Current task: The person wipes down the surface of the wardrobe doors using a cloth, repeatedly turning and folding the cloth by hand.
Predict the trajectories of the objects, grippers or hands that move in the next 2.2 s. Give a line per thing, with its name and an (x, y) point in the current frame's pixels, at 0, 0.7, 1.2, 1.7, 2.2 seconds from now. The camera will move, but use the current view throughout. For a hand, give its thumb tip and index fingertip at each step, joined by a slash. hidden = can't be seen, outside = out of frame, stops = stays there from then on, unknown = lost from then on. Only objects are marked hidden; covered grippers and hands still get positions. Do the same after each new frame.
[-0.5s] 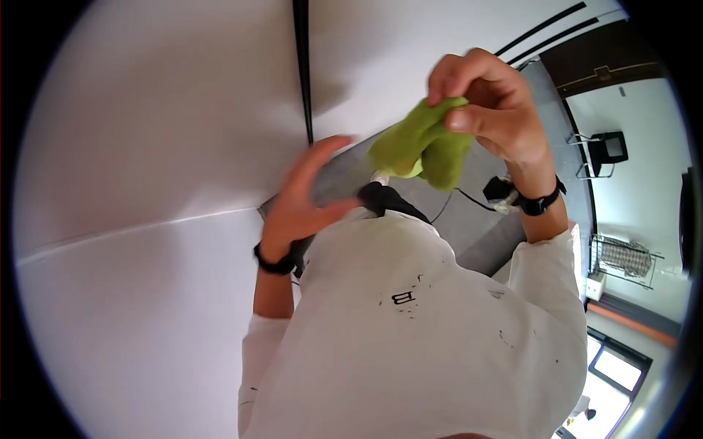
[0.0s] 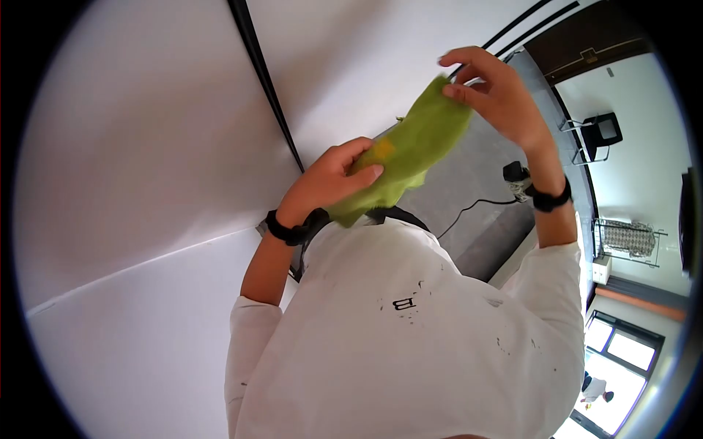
green cleaning cloth: (404, 154) (363, 163) (343, 187) (329, 198) (303, 196)
left hand: (379, 172)/(382, 159) (335, 167)/(333, 152) (315, 192)/(313, 159) (312, 205)/(315, 182) (284, 203)/(282, 177)
right hand: (445, 97)/(441, 74) (360, 152)/(361, 135) (369, 132)/(355, 150) (345, 138)/(328, 160) (329, 159)/(322, 150)

